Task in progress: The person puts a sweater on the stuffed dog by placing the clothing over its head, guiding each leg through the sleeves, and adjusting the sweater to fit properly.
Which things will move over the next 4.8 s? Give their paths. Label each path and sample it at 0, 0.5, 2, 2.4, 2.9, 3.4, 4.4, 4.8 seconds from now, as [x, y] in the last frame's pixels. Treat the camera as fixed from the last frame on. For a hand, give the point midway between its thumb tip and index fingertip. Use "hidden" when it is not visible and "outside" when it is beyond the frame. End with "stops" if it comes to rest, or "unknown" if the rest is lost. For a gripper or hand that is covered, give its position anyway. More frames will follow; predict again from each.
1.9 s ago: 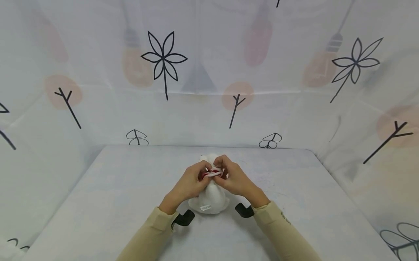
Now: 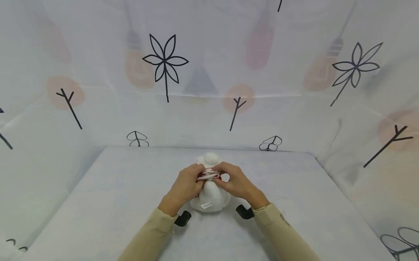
white stuffed dog: [210, 185] [213, 184] [216, 177] [212, 171] [209, 159] [210, 160] [212, 167] [211, 166]
red and white striped sweater: [209, 175] [212, 175] [214, 174] [208, 172] [208, 166] [209, 175] [213, 180] [212, 179]
left hand: [210, 178] [216, 174] [217, 175] [203, 167] [201, 167] [203, 169] [208, 168] [207, 168]
right hand: [218, 178] [223, 173] [227, 168] stops

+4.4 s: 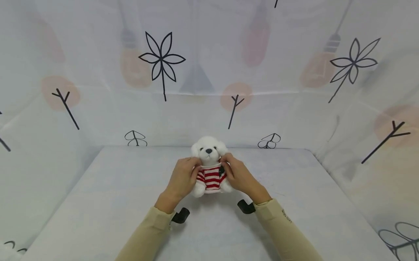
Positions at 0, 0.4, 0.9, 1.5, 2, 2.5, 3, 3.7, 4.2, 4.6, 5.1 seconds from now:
white stuffed dog: [210, 165] [209, 165] [207, 161] [206, 164] [206, 166] [205, 166] [206, 168] [208, 174] [208, 176] [205, 172] [202, 170]
red and white striped sweater: [211, 178] [211, 178] [203, 169] [202, 170] [205, 174] [206, 173] [205, 173] [208, 177] [208, 177] [205, 173] [203, 173]
left hand: [207, 167] [206, 166] [210, 168] [207, 169] [204, 167] [206, 169] [203, 166] [206, 170] [205, 170] [205, 183] [200, 183]
right hand: [227, 164] [225, 165] [218, 165] [216, 165] [217, 165] [215, 169] [219, 169] [222, 169] [221, 169] [218, 183] [219, 186]

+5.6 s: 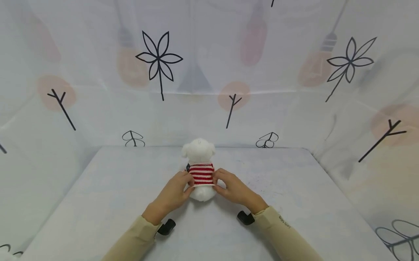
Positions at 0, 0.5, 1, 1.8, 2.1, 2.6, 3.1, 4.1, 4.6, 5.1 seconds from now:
white stuffed dog: [200, 170] [200, 170] [199, 173] [199, 170] [200, 170] [203, 170] [202, 170] [206, 169] [206, 171] [212, 171]
red and white striped sweater: [201, 174] [201, 175] [200, 179] [201, 174] [202, 175] [207, 174] [206, 175] [212, 174] [210, 177] [216, 179]
left hand: [198, 189] [201, 191] [198, 195] [200, 182] [201, 183] [199, 178] [201, 181] [196, 159] [202, 165] [202, 162]
right hand: [220, 187] [219, 194] [222, 196] [214, 185] [211, 181] [217, 179] [216, 179] [218, 163] [215, 164] [223, 161]

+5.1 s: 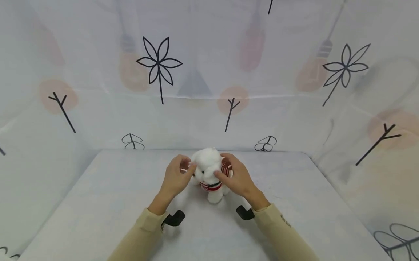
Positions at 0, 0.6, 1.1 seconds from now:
red and white striped sweater: [215, 182] [211, 184] [206, 182]

